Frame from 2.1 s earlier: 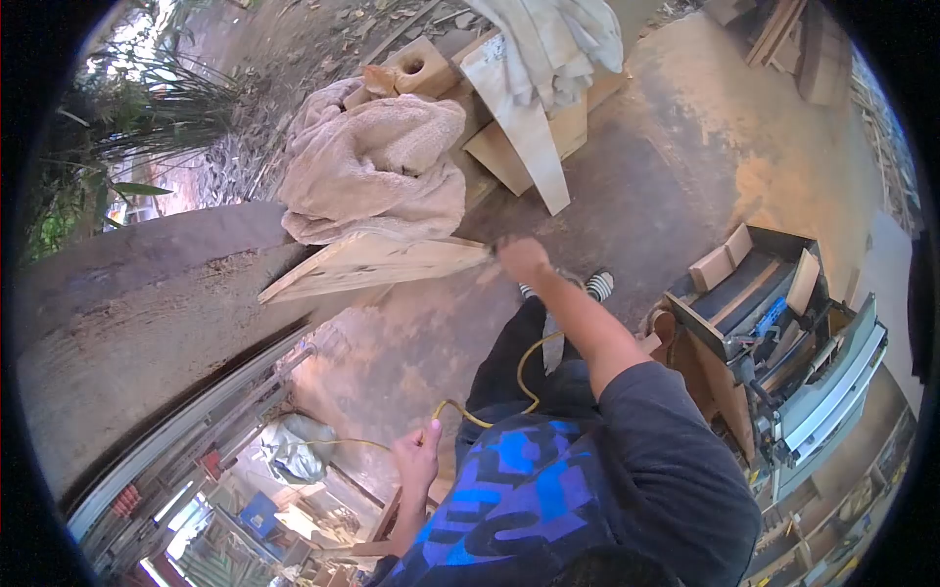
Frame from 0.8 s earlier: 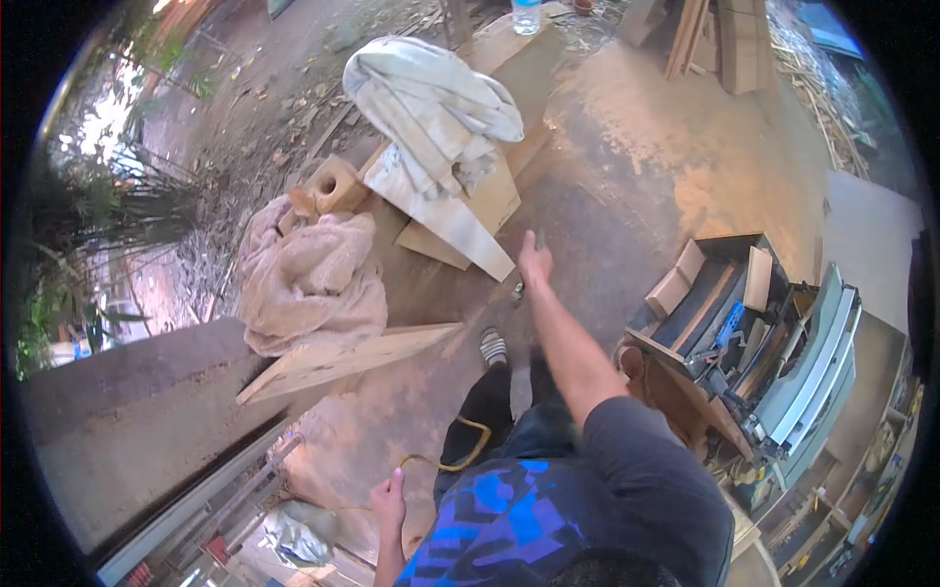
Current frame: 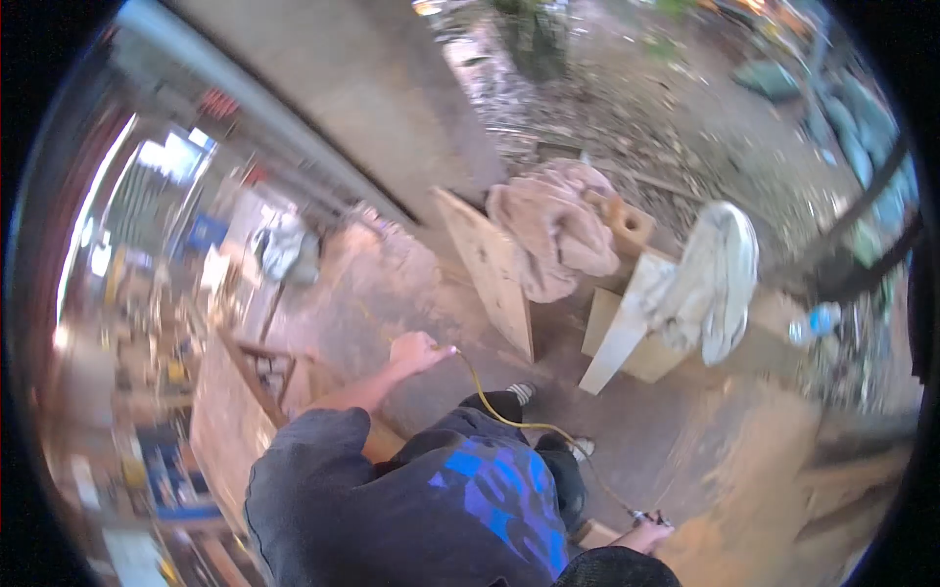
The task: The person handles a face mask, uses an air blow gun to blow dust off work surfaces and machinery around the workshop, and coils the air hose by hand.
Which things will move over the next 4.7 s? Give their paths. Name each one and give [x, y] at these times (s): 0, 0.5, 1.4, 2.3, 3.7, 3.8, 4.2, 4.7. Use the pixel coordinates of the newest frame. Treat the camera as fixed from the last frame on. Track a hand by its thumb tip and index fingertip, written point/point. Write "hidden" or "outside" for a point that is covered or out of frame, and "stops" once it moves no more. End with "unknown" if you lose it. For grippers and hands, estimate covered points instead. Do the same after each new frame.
grey metal air blow gun: [652, 521] [467, 349] [211, 246] hidden hidden hidden [449, 524] [506, 540]
yellow coiled air hose: [517, 424] [364, 407] [212, 259] [213, 267] [288, 288] [291, 309] [355, 424] [495, 463]
left hand: [456, 350]/[431, 360] [334, 391]/[335, 401] [217, 287]/[216, 284] [232, 233]/[234, 242] [281, 283]/[282, 288] [278, 287]/[280, 287] [317, 363]/[320, 359] [420, 355]/[400, 356]
right hand: [675, 526]/[665, 516] [472, 326]/[461, 327] [210, 254]/[214, 250] [178, 285]/[187, 278] [294, 413]/[319, 409] [308, 438]/[334, 436] [445, 513]/[458, 507] [507, 557]/[513, 549]

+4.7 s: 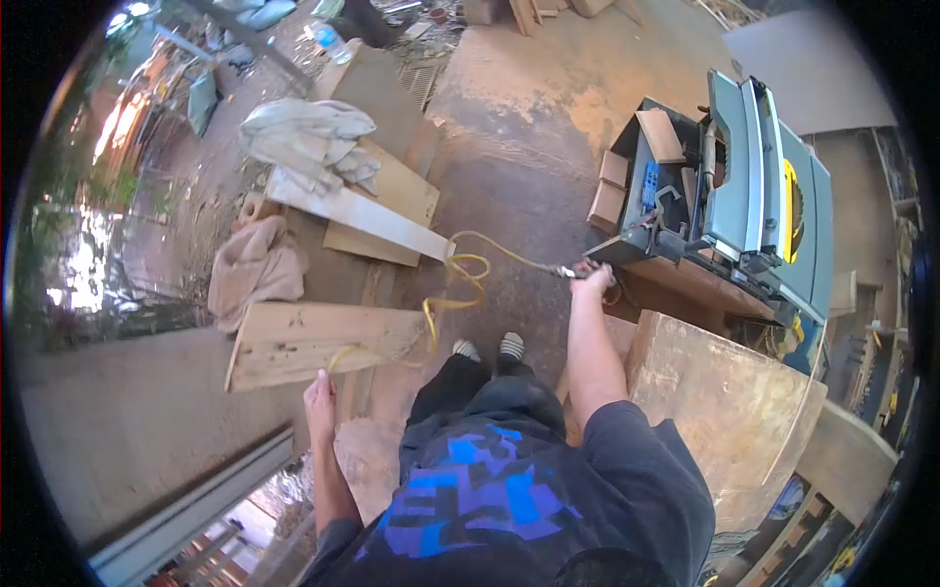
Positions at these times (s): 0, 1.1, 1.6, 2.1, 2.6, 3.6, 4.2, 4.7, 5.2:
grey metal air blow gun: [585, 270] [595, 161] [457, 115] [256, 432] [280, 559] outside outside outside outside
yellow coiled air hose: [455, 286] [465, 167] [415, 236] [379, 529] outside outside outside outside outside
left hand: [325, 371]/[333, 395] [400, 180]/[391, 194] [348, 278]/[361, 301] [384, 562]/[399, 561] outside outside outside outside outside
right hand: [606, 262]/[592, 258] [610, 156]/[594, 157] [449, 100]/[448, 113] [238, 426]/[252, 437] [264, 561]/[272, 564] outside outside outside outside

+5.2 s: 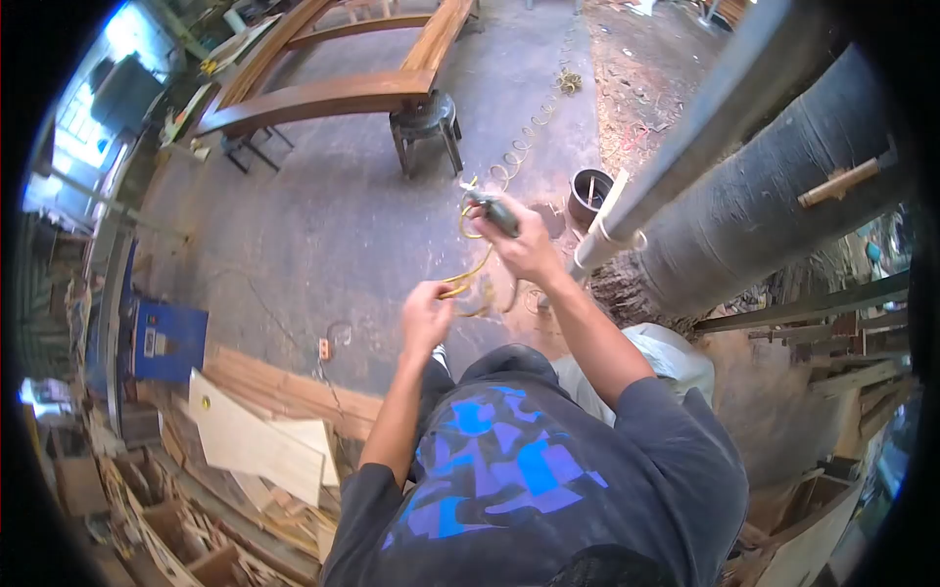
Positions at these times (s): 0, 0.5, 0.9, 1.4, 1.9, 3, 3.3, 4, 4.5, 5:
grey metal air blow gun: [495, 213] [565, 41] outside outside [572, 31] [581, 16] outside outside outside outside
yellow coiled air hose: [477, 271] [511, 110] [584, 19] [598, 10] [569, 21] [577, 13] outside outside outside outside
left hand: [450, 301]/[448, 291] [513, 140]/[519, 134] [473, 64]/[475, 68] [486, 13]/[486, 16] [498, 2]/[496, 5] [511, 6]/[510, 8] outside outside outside outside
right hand: [478, 224]/[478, 207] [551, 41]/[557, 41] outside [612, 0]/[616, 1] [567, 28]/[571, 34] [578, 13]/[580, 18] outside outside outside outside

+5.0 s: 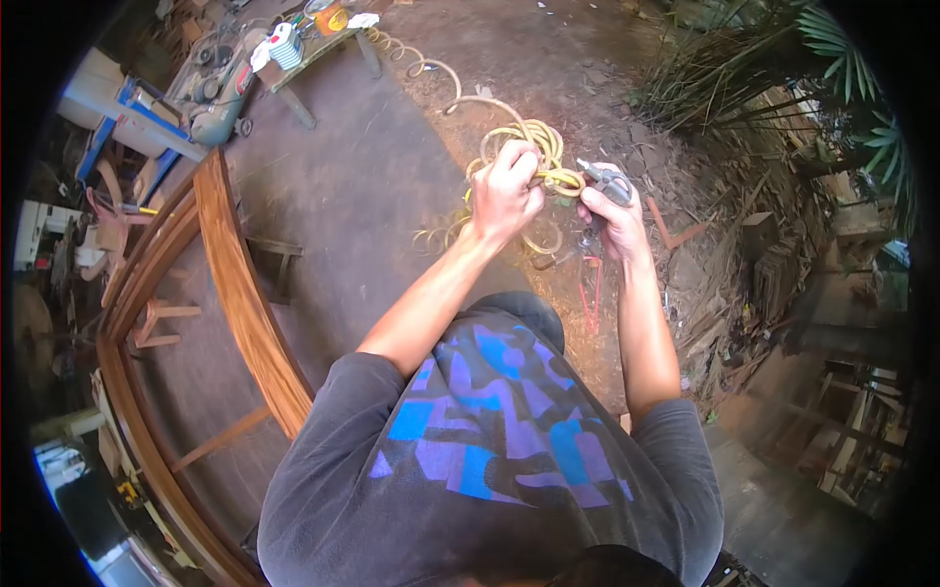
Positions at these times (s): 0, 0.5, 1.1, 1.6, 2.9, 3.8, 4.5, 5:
grey metal air blow gun: [607, 185] [601, 179] [634, 188] [562, 155] [679, 274] [781, 240] [799, 318] [799, 483]
yellow coiled air hose: [529, 169] [541, 177] [552, 226] [510, 217] [642, 221] [693, 216] [723, 241] [638, 273]
left hand: [536, 178]/[534, 165] [541, 180]/[538, 168] [582, 198]/[583, 198] [494, 172]/[500, 172] [658, 175]/[652, 172] [670, 193]/[676, 186] [719, 126]/[705, 126] [567, 70]/[560, 75]
right hand: [585, 192]/[586, 176] [582, 188]/[587, 175] [613, 198]/[607, 182] [539, 174]/[538, 152] [658, 286]/[665, 274] [761, 225]/[785, 224] [792, 324]/[814, 318] [795, 475]/[803, 482]

